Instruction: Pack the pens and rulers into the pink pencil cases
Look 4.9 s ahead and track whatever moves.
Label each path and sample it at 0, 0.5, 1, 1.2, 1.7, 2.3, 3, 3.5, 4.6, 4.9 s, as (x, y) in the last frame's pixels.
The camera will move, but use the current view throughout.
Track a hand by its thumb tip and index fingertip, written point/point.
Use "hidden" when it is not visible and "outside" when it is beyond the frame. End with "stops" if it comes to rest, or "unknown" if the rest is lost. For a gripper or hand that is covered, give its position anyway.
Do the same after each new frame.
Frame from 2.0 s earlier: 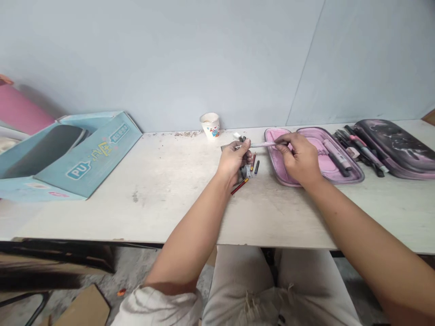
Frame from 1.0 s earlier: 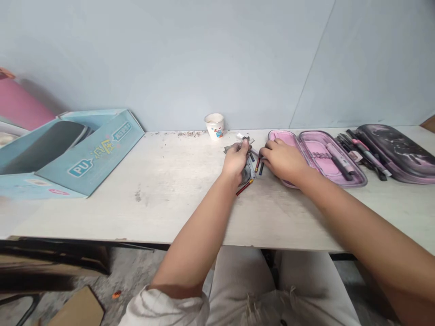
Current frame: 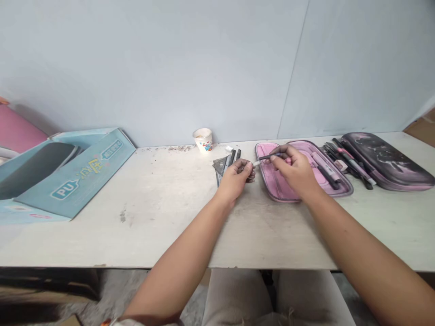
pale lilac fountain pen: (252, 165) (251, 167) (244, 164) (230, 155) (231, 156) (267, 163) (265, 169) (266, 167) (263, 168) (264, 154)
pale lilac pen barrel: hidden hidden hidden hidden (251, 157) (275, 160) (270, 168) (271, 165) (269, 168) (271, 156)
dark blue ink cartridge: (266, 158) (264, 164) (249, 156) (230, 143) (233, 146) (262, 164) hidden hidden hidden hidden
left hand: (255, 164)/(253, 170) (253, 165)/(253, 171) (250, 169)/(254, 164) (236, 158)/(237, 153) (236, 159)/(239, 155) (252, 172)/(258, 170) (253, 176)/(256, 170) (252, 175)/(255, 165) (252, 169)/(254, 157) (252, 161)/(254, 149)
right hand: (272, 159)/(272, 158) (272, 164)/(269, 164) (249, 166)/(251, 150) (246, 159)/(245, 146) (260, 154)/(259, 152) (295, 155)/(288, 153) (282, 160)/(285, 173) (280, 165)/(278, 165) (281, 162)/(289, 179) (289, 156)/(288, 170)

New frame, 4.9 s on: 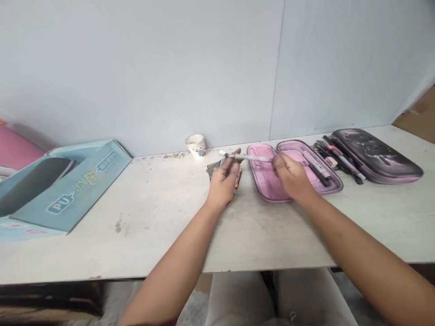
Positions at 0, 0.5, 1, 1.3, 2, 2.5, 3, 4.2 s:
pale lilac fountain pen: (250, 158) (249, 168) (262, 176) (265, 178) (321, 142) (304, 172) stops
pink pen cap: hidden (288, 156) (288, 154) (274, 159) (313, 133) (297, 164) stops
left hand: (240, 165)/(242, 153) (251, 173)/(247, 180) (261, 183)/(256, 186) (265, 182)/(261, 194) (311, 159)/(317, 162) (258, 163)/(257, 162) (225, 175)/(229, 172) (275, 174)/(278, 169)
right hand: (275, 158)/(277, 171) (280, 157)/(285, 154) (283, 150)/(286, 150) (273, 158)/(267, 160) (316, 146)/(314, 147) (301, 163)/(306, 161) (231, 173)/(234, 169) (316, 173)/(318, 171)

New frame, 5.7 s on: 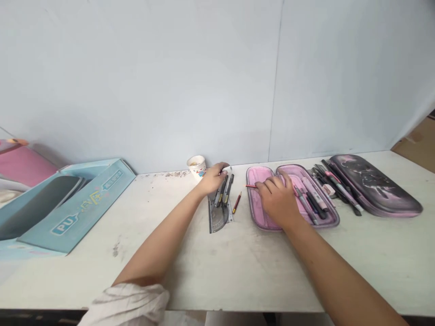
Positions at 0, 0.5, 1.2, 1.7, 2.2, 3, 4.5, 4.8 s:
long red pencil: (257, 187) (246, 196) (250, 212) (247, 211) (242, 206) (234, 199) (236, 200) (252, 188)
small white pencil sharpener: (225, 169) (235, 197) (237, 214) (234, 213) (230, 206) (221, 204) (222, 202) (219, 198)
left hand: (226, 173)/(230, 168) (239, 192)/(243, 197) (245, 219)/(243, 216) (241, 216)/(238, 212) (237, 207)/(234, 205) (226, 199)/(225, 201) (228, 199)/(225, 200) (224, 195)/(221, 197)
right hand: (260, 189)/(257, 187) (254, 200)/(249, 196) (248, 214)/(253, 225) (241, 207)/(249, 221) (235, 203)/(243, 215) (236, 204)/(236, 207) (237, 204)/(241, 206) (250, 193)/(248, 192)

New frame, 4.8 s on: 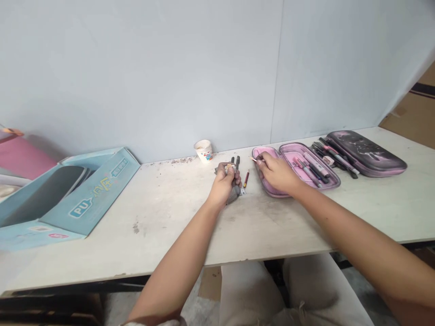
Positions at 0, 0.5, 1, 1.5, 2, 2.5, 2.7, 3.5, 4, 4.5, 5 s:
long red pencil: (259, 160) (255, 168) (257, 165) (256, 165) (304, 154) (299, 166) (297, 171) (297, 171) (297, 171) (297, 171) hidden
small white pencil sharpener: (230, 168) (234, 169) (237, 169) (237, 169) (265, 160) (226, 162) (192, 169) (173, 167) (169, 164) (239, 160) (318, 142)
printed white paper cup: (204, 150) (204, 150) (204, 150) (204, 150) (204, 150) (204, 150) (204, 150) (183, 172) (190, 167) (190, 160) (190, 160)
left hand: (236, 165)/(232, 168) (240, 167)/(239, 167) (241, 168)/(240, 168) (243, 169)/(241, 168) (275, 161)/(270, 160) (233, 161)/(231, 162) (198, 166)/(198, 168) (170, 167)/(169, 168) (164, 165)/(172, 162) (239, 161)/(239, 159) (306, 162)/(296, 163)
right hand: (258, 163)/(256, 165) (254, 170)/(255, 170) (257, 170)/(251, 164) (257, 169)/(249, 159) (299, 154)/(300, 156) (259, 149)/(260, 151) (219, 154)/(219, 151) (185, 173)/(187, 172) (189, 168)/(191, 163) (242, 166)/(241, 159) (321, 145)/(318, 141)

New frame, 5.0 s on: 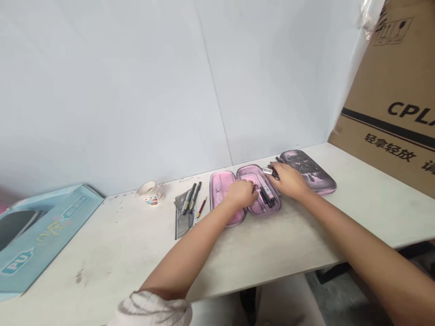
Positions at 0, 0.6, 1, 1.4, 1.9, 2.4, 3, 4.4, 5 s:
short red pencil: (201, 207) (201, 207) (203, 211) (216, 195) (260, 191) hidden hidden hidden hidden
small white pencil sharpener: (268, 170) (260, 172) (255, 173) (251, 174) stops
black pen with yellow label: (194, 197) (194, 197) (194, 197) (194, 197) (194, 197) (194, 197) (199, 192) (225, 197) (230, 204)
left hand: (257, 191)/(251, 192) (252, 193)/(250, 196) (203, 213)/(199, 212) (215, 197)/(220, 199) (261, 196)/(262, 195) (192, 202)/(196, 199) (180, 209)/(183, 199) (211, 205)/(217, 203) (215, 215)/(224, 205)
right hand: (268, 175)/(269, 169) (246, 173)/(245, 169) (216, 190)/(218, 187) (214, 193)/(217, 194) (263, 188)/(269, 190) (243, 193)/(246, 194) (200, 198)/(208, 193) (245, 197)/(240, 195) (246, 201)/(239, 200)

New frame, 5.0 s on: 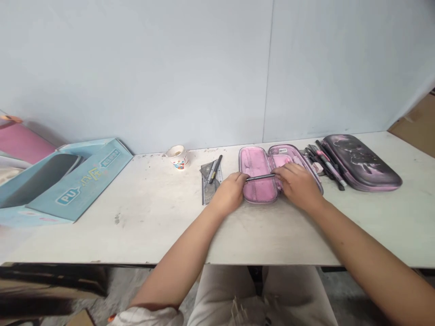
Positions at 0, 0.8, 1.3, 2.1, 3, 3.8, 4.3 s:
black pen with yellow label: (262, 177) (285, 170) (281, 178) hidden hidden hidden hidden
black pen with yellow label: (215, 168) (217, 163) (221, 161) (290, 169) hidden hidden hidden
clear grey straight ruler: hidden hidden hidden (219, 178) (219, 178) (207, 170) (214, 162)
clear grey set square and protractor: (210, 183) (210, 183) (210, 183) (210, 183) (191, 191) (171, 184) (168, 194)
left hand: (242, 185)/(251, 178) (222, 169)/(219, 162) (217, 177)/(217, 178) (303, 189)/(295, 177) (200, 192)/(199, 178) (202, 196)/(200, 174) (215, 196)/(215, 169)
right hand: (280, 177)/(270, 174) (291, 173)/(294, 170) (224, 177)/(230, 177) (304, 173)/(306, 173) (250, 181)/(251, 178) (202, 182)/(204, 183) (220, 174)/(221, 170)

